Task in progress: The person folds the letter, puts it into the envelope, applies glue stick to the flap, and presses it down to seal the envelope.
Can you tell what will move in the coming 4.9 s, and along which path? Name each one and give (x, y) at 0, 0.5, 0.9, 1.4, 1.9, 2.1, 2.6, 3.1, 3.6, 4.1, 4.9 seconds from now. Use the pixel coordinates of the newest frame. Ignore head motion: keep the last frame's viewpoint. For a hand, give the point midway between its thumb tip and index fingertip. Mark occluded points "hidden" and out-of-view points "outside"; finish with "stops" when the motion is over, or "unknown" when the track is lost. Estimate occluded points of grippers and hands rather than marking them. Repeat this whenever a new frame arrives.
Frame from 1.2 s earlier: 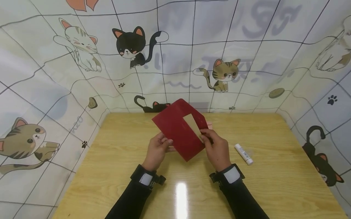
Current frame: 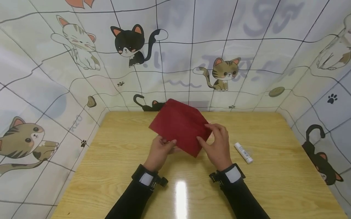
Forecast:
red envelope: (182, 127) (185, 134) (187, 143) (187, 140) (189, 141) (183, 152) stops
white glue stick: (243, 153) (243, 153) (243, 153) (243, 153) (243, 153) (242, 152) (241, 149) (238, 149) (236, 147) (196, 140) (188, 142)
left hand: (179, 138) (169, 141) (171, 153) (171, 156) (172, 154) (171, 154) (171, 154) (171, 154) (171, 154) (196, 140) (191, 139)
right hand: (203, 133) (212, 139) (216, 147) (214, 147) (215, 148) (222, 145) (245, 151) (243, 154) (239, 153) (200, 139) (191, 149)

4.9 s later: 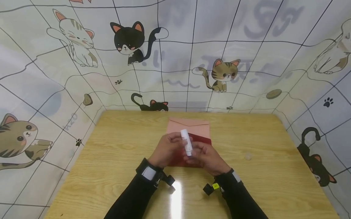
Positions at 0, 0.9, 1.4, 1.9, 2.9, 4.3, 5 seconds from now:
white glue stick: (187, 142) (186, 139) (183, 136) (187, 139) (184, 137) (188, 137) (184, 139)
left hand: (190, 139) (187, 135) (184, 134) (188, 136) (185, 135) (188, 137) (178, 158)
right hand: (190, 150) (193, 142) (191, 146) (193, 144) (190, 147) (191, 138) (185, 140)

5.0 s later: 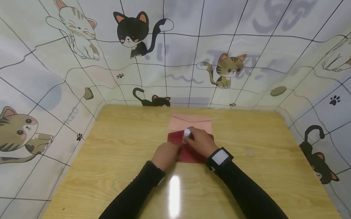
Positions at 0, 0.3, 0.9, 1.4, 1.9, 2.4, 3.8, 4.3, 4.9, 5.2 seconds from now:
white glue stick: (186, 136) (187, 136) (198, 137) (181, 136) (200, 136) (185, 136) (203, 140) (198, 134) (191, 140) (190, 136)
left hand: (180, 154) (179, 154) (180, 157) (178, 151) (178, 154) (178, 153) (179, 155) (199, 135) (195, 142) (194, 136)
right hand: (187, 137) (188, 138) (199, 139) (184, 139) (200, 139) (187, 139) (205, 140) (205, 138) (193, 150) (193, 148)

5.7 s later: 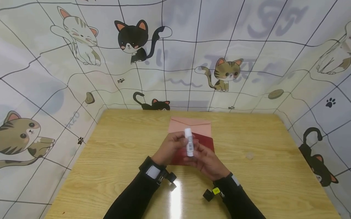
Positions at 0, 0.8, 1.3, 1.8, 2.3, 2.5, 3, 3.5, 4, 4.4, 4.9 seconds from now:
red envelope: (183, 155) (183, 155) (183, 155) (183, 155) (183, 155) (183, 155) (183, 155) (183, 155) (183, 155) (194, 152) (191, 155)
white glue stick: (189, 142) (190, 140) (188, 139) (190, 140) (188, 139) (191, 139) (224, 145) (228, 151) stops
left hand: (194, 139) (194, 142) (191, 137) (192, 139) (191, 137) (193, 139) (180, 139) (175, 157) (177, 161) (178, 139) (185, 144)
right hand: (191, 149) (194, 152) (195, 148) (194, 149) (194, 147) (194, 148) (227, 153) (233, 162) (233, 164) (213, 144) (197, 148)

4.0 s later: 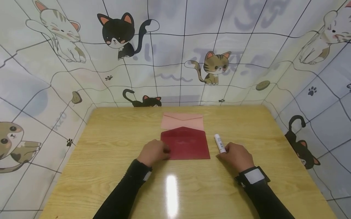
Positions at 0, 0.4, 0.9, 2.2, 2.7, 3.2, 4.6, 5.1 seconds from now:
left hand: (170, 157) (171, 135) (178, 139) (180, 146) (174, 145) (170, 147) (176, 146) (189, 146)
right hand: (225, 155) (206, 137) (190, 142) (189, 147) (198, 147) unknown

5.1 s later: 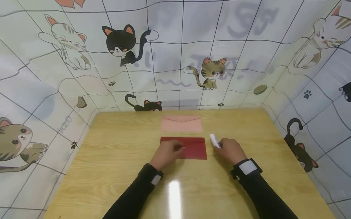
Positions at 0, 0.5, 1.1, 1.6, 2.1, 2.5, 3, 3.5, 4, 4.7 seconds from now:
white glue stick: (215, 141) (187, 146) (186, 145) (182, 141) (186, 142) (187, 143) (187, 144) (188, 147) (189, 146) (191, 149)
clear glue stick cap: (239, 149) (239, 149) (239, 149) (239, 148) (212, 140) (198, 137) (194, 140) hidden hidden hidden
left hand: (187, 148) (193, 144) (192, 142) (189, 140) (192, 142) (195, 143) (194, 146) (195, 148) (194, 150) (199, 152)
right hand: (216, 150) (187, 154) (194, 151) (241, 147) (211, 139) (200, 138) (196, 141) (198, 143) stops

